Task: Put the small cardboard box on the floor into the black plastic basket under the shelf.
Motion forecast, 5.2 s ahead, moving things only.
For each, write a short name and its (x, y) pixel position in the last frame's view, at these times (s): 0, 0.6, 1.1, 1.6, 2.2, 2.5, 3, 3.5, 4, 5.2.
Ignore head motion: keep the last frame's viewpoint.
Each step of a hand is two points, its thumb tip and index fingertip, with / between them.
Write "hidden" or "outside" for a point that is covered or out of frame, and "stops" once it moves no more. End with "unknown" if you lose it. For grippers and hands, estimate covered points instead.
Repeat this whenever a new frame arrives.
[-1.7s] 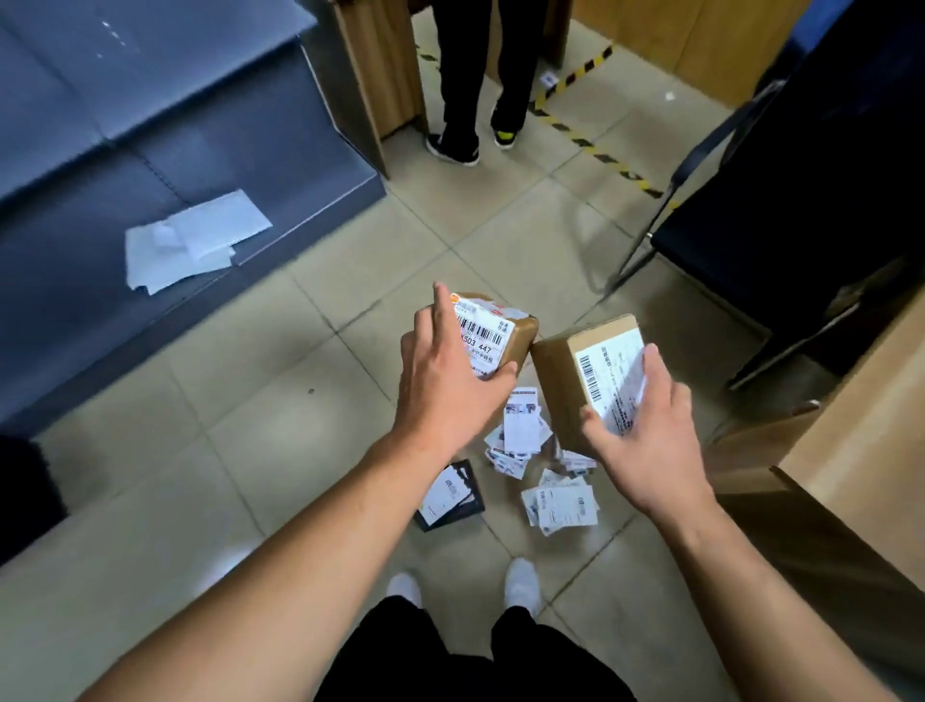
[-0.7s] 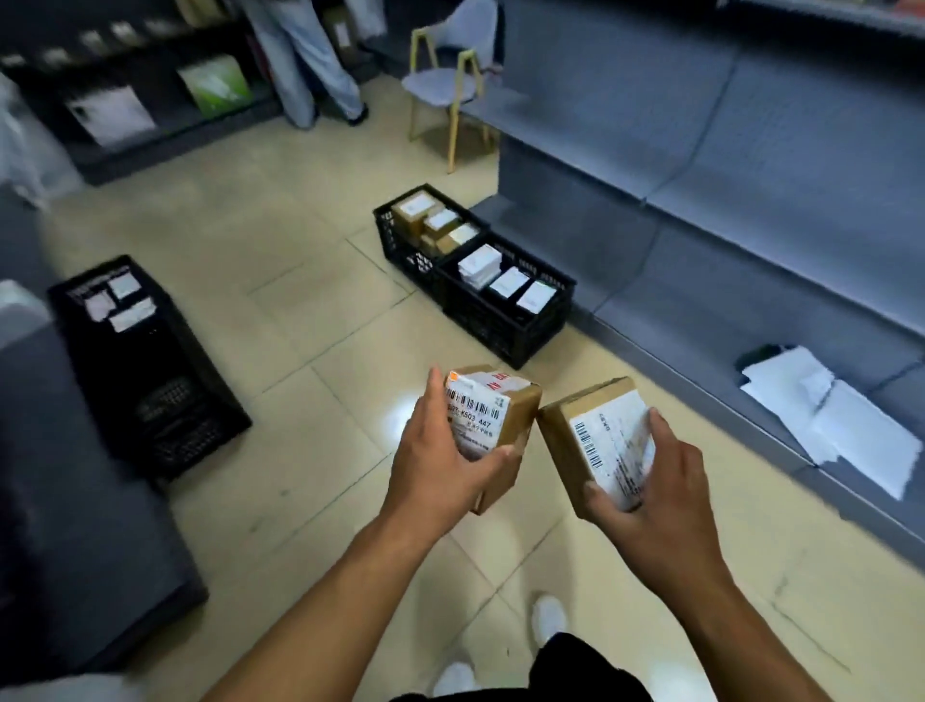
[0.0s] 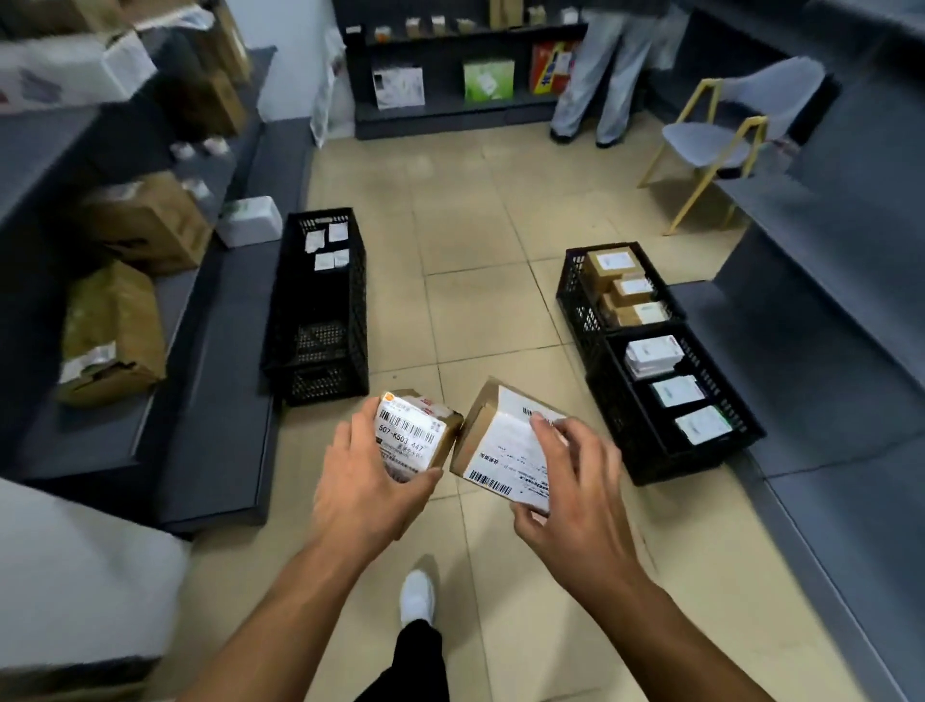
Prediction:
small cardboard box with orange-cornered label: (416, 437) (314, 269) (334, 187) (312, 148) (289, 121) (291, 114) (269, 114) (255, 149) (280, 211) (298, 276)
small brown cardboard box with large white label: (510, 447) (400, 262) (417, 167) (368, 130) (327, 99) (314, 86) (282, 94) (270, 125) (293, 168) hidden
left hand: (440, 474)/(387, 396) (335, 290)/(289, 253) (353, 191)/(304, 178) (328, 146)/(286, 139) (297, 124)/(261, 113) (303, 113)/(268, 110) (282, 108)/(247, 112) (266, 146)/(233, 147) (291, 212)/(263, 208) (308, 279)/(292, 270)
right hand: (518, 510)/(540, 419) (399, 304)/(431, 243) (421, 191)/(438, 157) (375, 138)/(376, 122) (332, 108)/(336, 93) (320, 93)/(318, 87) (288, 96)/(286, 89) (281, 126)/(269, 121) (299, 166)/(293, 170) unknown

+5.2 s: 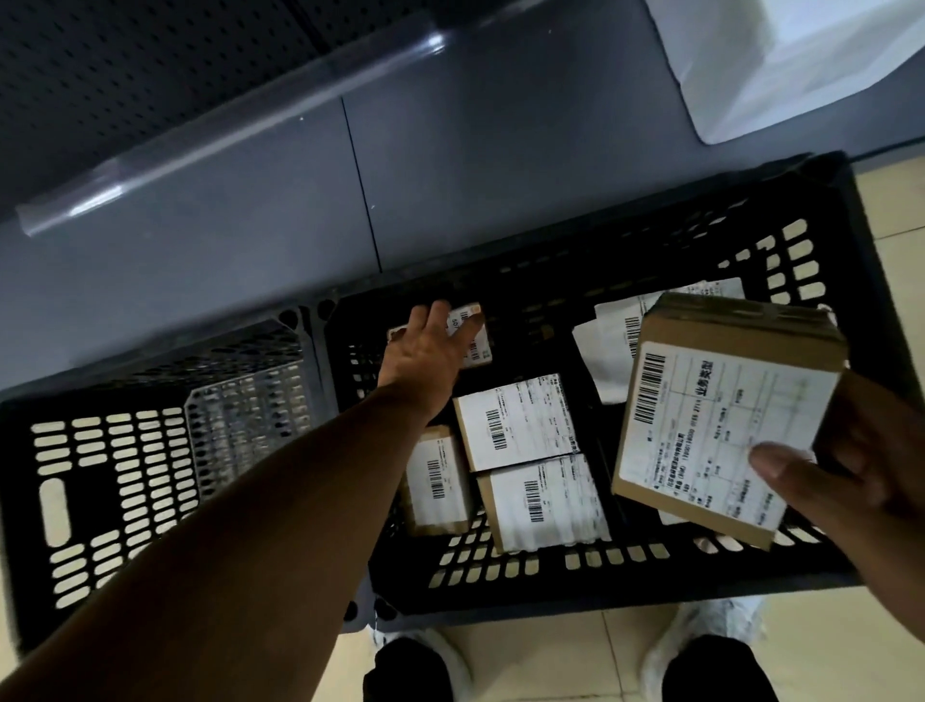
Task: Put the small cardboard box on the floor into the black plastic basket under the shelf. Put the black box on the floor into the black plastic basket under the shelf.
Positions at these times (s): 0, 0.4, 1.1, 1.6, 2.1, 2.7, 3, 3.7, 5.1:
small cardboard box with orange-cornered label: (451, 337) (456, 338) (333, 359) hidden hidden hidden hidden hidden hidden
small brown cardboard box with large white label: hidden (650, 410) (445, 351) (424, 337) (404, 350) (404, 350) (404, 350) hidden hidden
left hand: (440, 378)/(475, 304) (431, 382)/(460, 318) (328, 438)/(354, 374) (316, 478)/(328, 410) outside/(12, 421) unknown

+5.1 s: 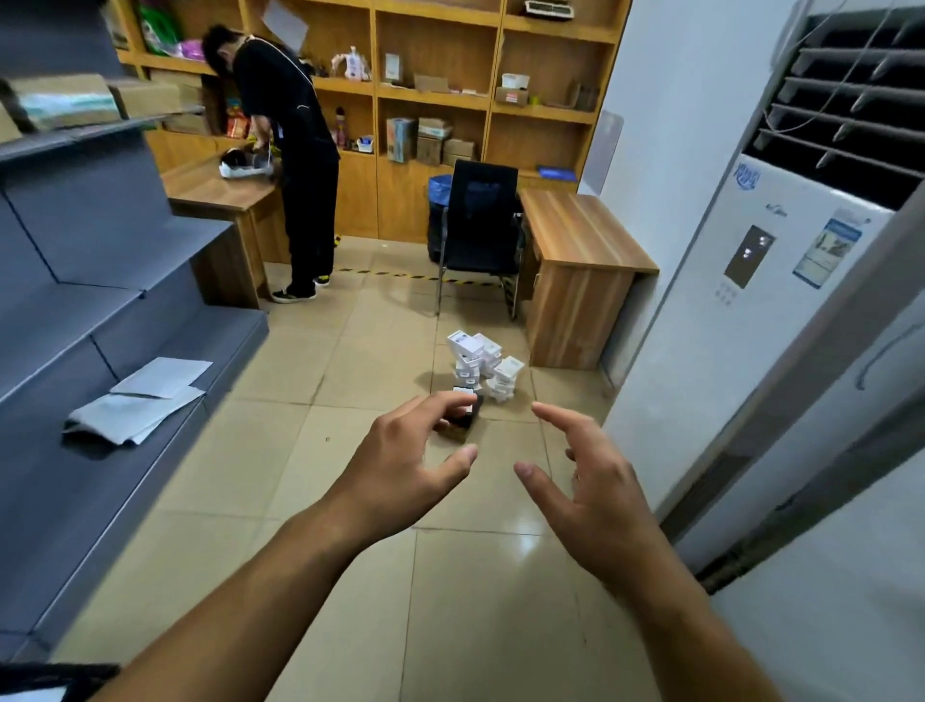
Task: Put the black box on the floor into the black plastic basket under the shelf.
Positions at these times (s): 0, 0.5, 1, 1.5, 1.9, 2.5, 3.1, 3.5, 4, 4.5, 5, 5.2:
wide flat black box with white label: (464, 412) (464, 412) (464, 412) (464, 412) (464, 412) (464, 412) (460, 410) (462, 410) (461, 334) (480, 238) (494, 224) (510, 235)
narrow black box with green accents: (462, 400) (462, 400) (462, 400) (462, 400) (462, 400) (460, 399) (486, 408) (490, 412) (491, 340) (519, 266) (534, 239) (549, 244)
left hand: (469, 452)/(477, 401) (476, 301)/(482, 276) (489, 255)/(490, 241) (440, 286)/(439, 276) (435, 339)/(437, 331) (437, 403)/(436, 395) (451, 409)/(442, 404) (450, 409)/(446, 403) (449, 334)/(448, 322) (463, 241)/(458, 226) (471, 218)/(473, 203) (482, 223)/(491, 210)
right hand: (517, 466)/(534, 402) (507, 308)/(520, 278) (518, 262)/(524, 245) (476, 292)/(484, 287) (465, 353)/(477, 348) (447, 401)/(466, 388) (471, 408)/(491, 395) (475, 411)/(496, 399) (477, 336)/(498, 327) (505, 262)/(525, 253) (506, 230)/(537, 221) (516, 232)/(552, 225)

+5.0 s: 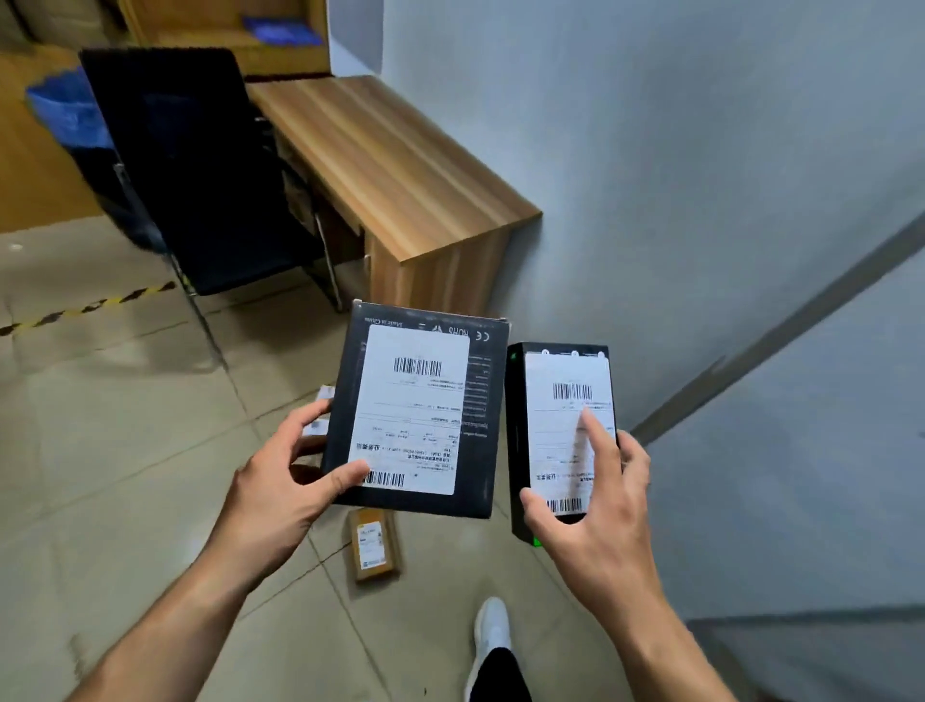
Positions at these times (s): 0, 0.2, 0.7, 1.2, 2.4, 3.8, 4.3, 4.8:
wide flat black box with white label: (416, 410) (525, 479) outside hidden hidden outside outside outside
narrow black box with green accents: (564, 439) (698, 527) outside hidden hidden outside outside outside
left hand: (366, 467)/(336, 399) (458, 535)/(444, 448) outside unknown
right hand: (528, 503)/(580, 416) (643, 593)/(724, 506) outside unknown

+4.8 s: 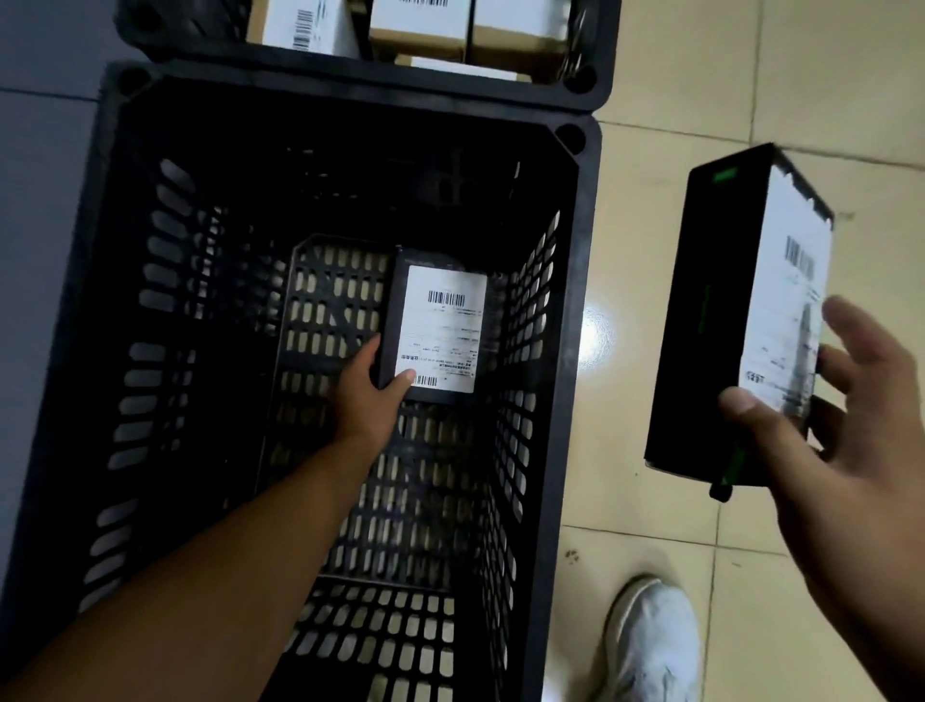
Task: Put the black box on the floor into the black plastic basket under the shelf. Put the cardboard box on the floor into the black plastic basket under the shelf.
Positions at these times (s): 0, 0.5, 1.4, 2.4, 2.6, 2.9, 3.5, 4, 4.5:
wide flat black box with white label: (441, 327) (253, 228) hidden hidden hidden hidden hidden hidden hidden
narrow black box with green accents: (746, 321) (504, 230) (444, 301) (405, 445) (379, 542) (379, 542) hidden hidden hidden
left hand: (410, 375)/(377, 338) (288, 355)/(253, 260) (216, 434)/(184, 326) unknown
right hand: (770, 420)/(856, 287) (385, 375)/(561, 73) (380, 343)/(455, 272) unknown

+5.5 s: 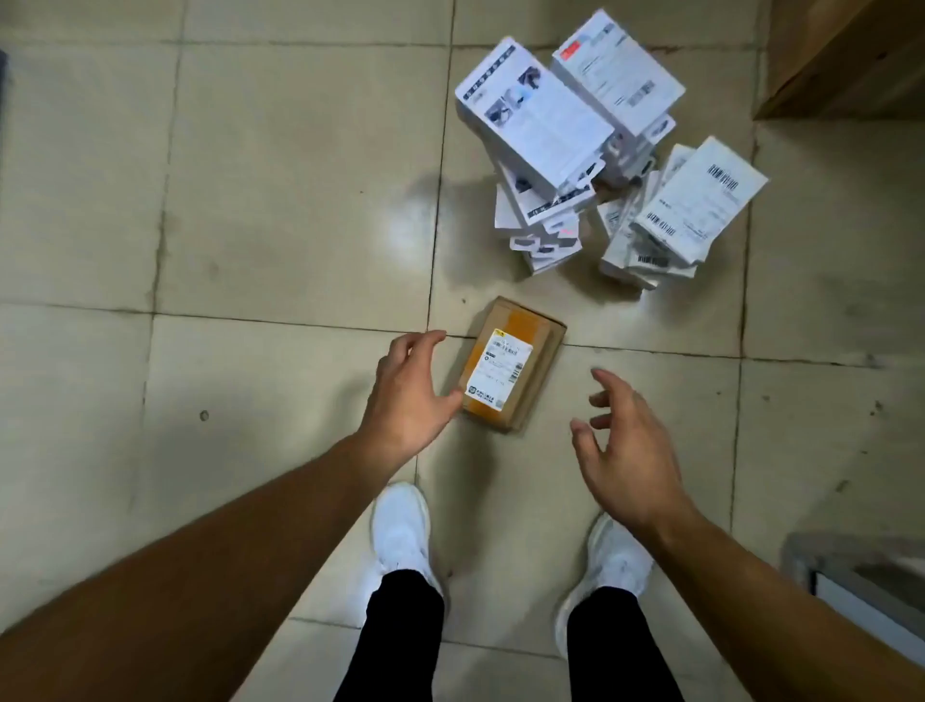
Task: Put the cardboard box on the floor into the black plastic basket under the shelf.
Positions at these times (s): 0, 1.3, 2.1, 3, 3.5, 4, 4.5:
cardboard box with orange tape: (507, 363) (393, 333) (374, 344) hidden hidden hidden hidden
cardboard box with red mark above label: (542, 376) (533, 333) (500, 340) hidden hidden hidden hidden
left hand: (459, 384)/(445, 334) (407, 388)/(365, 332) (403, 402)/(343, 341) unknown
right hand: (573, 421)/(597, 368) (462, 361)/(525, 326) (456, 384)/(512, 307) unknown

